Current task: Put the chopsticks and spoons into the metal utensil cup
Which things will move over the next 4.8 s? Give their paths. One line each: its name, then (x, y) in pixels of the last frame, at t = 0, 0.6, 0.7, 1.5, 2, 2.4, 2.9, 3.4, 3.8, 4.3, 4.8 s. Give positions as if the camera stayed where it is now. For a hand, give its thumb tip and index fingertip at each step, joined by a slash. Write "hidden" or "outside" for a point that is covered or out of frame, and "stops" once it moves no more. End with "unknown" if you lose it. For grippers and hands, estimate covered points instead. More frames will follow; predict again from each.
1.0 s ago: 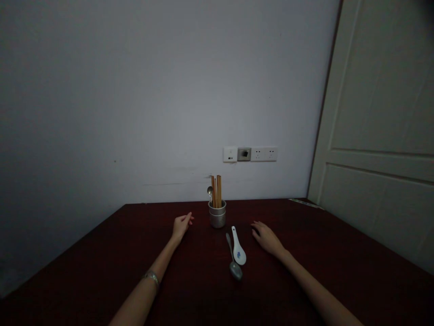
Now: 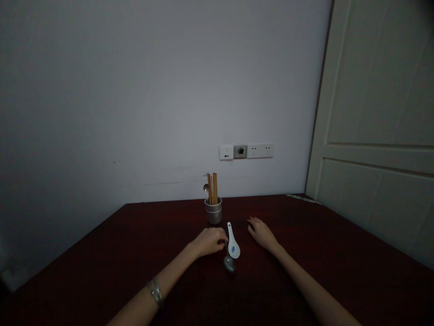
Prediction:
large metal spoon: (228, 254) (229, 253) (228, 253) (228, 252) (220, 204) (220, 200) (216, 203) (220, 207) (220, 207) (217, 207) (218, 193)
left hand: (223, 245)/(228, 244) (224, 248)/(227, 248) (224, 249)/(227, 249) (222, 242)/(221, 244) (224, 211)/(223, 212) (222, 202)/(221, 203) (218, 205)/(218, 204) (222, 210)/(222, 209) (221, 210)/(222, 209) (218, 211)/(219, 209) (206, 205)/(207, 205)
right hand: (249, 226)/(247, 221) (249, 226)/(248, 221) (249, 226)/(247, 221) (249, 226)/(247, 221) (249, 226)/(247, 221) (249, 226)/(247, 221) (249, 227)/(247, 221) (234, 207)/(232, 207) (221, 203)/(220, 203) (216, 204)/(216, 205) (217, 188)/(218, 191)

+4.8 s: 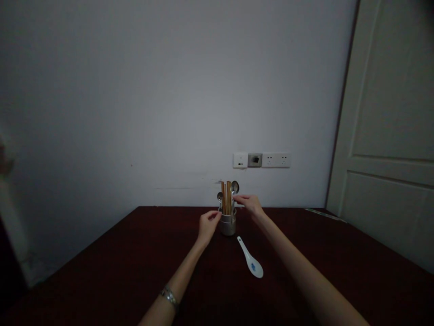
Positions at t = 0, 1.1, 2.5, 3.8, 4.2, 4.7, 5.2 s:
large metal spoon: (234, 202) (226, 204) (225, 210) stops
left hand: (222, 214)/(222, 214) (229, 214)/(224, 204) (230, 215)/(224, 204) (230, 214)/(223, 204) (228, 211)/(222, 202) (207, 192)/(206, 194) (249, 251)/(241, 256)
right hand: (233, 197)/(233, 199) (225, 200)/(226, 203) (226, 210)/(228, 209) (238, 202)/(240, 206) (251, 220)/(253, 226) (259, 219)/(259, 224) (258, 219)/(259, 224)

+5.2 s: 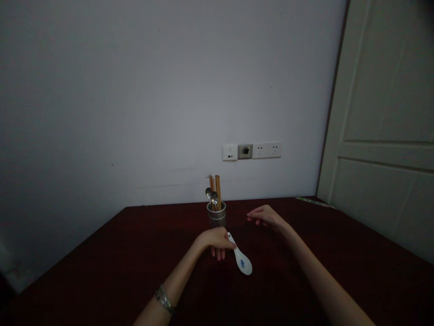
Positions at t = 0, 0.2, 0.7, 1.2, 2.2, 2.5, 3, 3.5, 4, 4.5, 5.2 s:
white ceramic spoon with blue pattern: (239, 255) (239, 255) (239, 255) (232, 224) (223, 197) (221, 193) (221, 187) (220, 205) (219, 209) stops
left hand: (237, 248)/(229, 254) (234, 241)/(227, 247) (234, 230)/(233, 240) (221, 206)/(223, 212) (209, 199)/(211, 201) (218, 208)/(216, 208) (203, 202)/(205, 207) (189, 214)/(191, 217) (188, 218)/(191, 221) stops
right hand: (248, 214)/(248, 219) (247, 215)/(248, 219) (248, 215)/(249, 220) (247, 208)/(247, 213) (234, 194)/(234, 200) (228, 184)/(228, 186) (223, 175)/(224, 179) (220, 194)/(222, 197) (220, 202)/(222, 204) (222, 203)/(223, 205) (230, 201)/(231, 202)

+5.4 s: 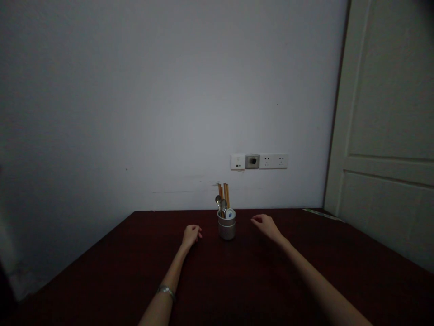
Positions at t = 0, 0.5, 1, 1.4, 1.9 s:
left hand: (198, 227)/(202, 231) (199, 229)/(202, 233) (202, 229)/(204, 234) (222, 219)/(211, 209) (234, 220)/(222, 207)
right hand: (253, 220)/(252, 219) (266, 240)/(264, 232) (267, 241)/(265, 235) stops

